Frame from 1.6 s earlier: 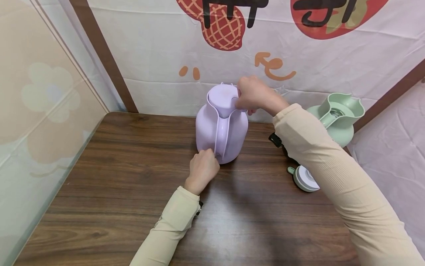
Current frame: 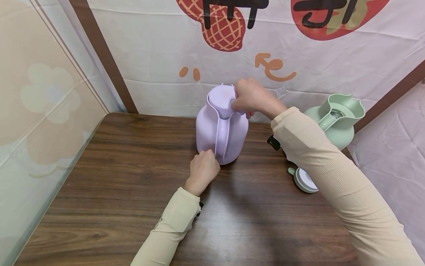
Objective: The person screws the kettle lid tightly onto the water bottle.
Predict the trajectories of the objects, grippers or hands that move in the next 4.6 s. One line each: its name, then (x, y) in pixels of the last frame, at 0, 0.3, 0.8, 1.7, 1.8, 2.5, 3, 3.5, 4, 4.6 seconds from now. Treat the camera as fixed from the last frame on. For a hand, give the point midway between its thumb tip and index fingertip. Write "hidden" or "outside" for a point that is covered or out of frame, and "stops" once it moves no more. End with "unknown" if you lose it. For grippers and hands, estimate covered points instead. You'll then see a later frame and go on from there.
right hand: (232, 106) (232, 106) (232, 107) (230, 106) (230, 106) (215, 108) stops

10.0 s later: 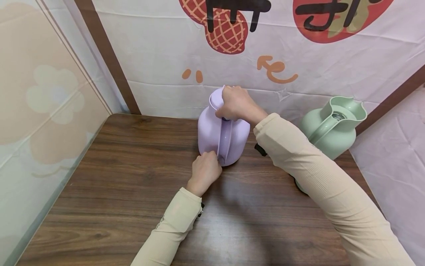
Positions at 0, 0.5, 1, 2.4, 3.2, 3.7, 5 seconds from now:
left hand: (205, 163) (204, 159) (204, 160) (204, 160) (205, 160) (206, 161) (215, 161)
right hand: (214, 110) (213, 105) (213, 107) (216, 110) (222, 114) (231, 121) (247, 181)

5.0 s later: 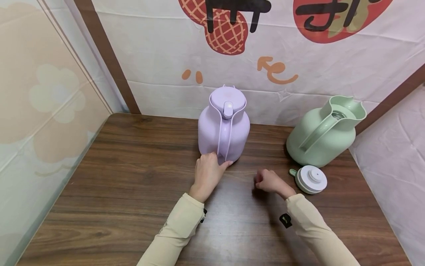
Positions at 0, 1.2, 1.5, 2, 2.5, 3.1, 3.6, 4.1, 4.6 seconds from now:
round lilac lid with lever: (227, 98) (227, 98) (227, 98) (227, 98) (225, 98) (223, 97) (214, 96) (199, 94) (180, 93)
lilac thermos jug: (224, 134) (224, 134) (224, 134) (223, 134) (222, 133) (220, 133) (213, 131) (200, 130) (184, 129)
left hand: (216, 163) (211, 162) (211, 162) (209, 161) (205, 161) (201, 160) (194, 157) (181, 155) (164, 156)

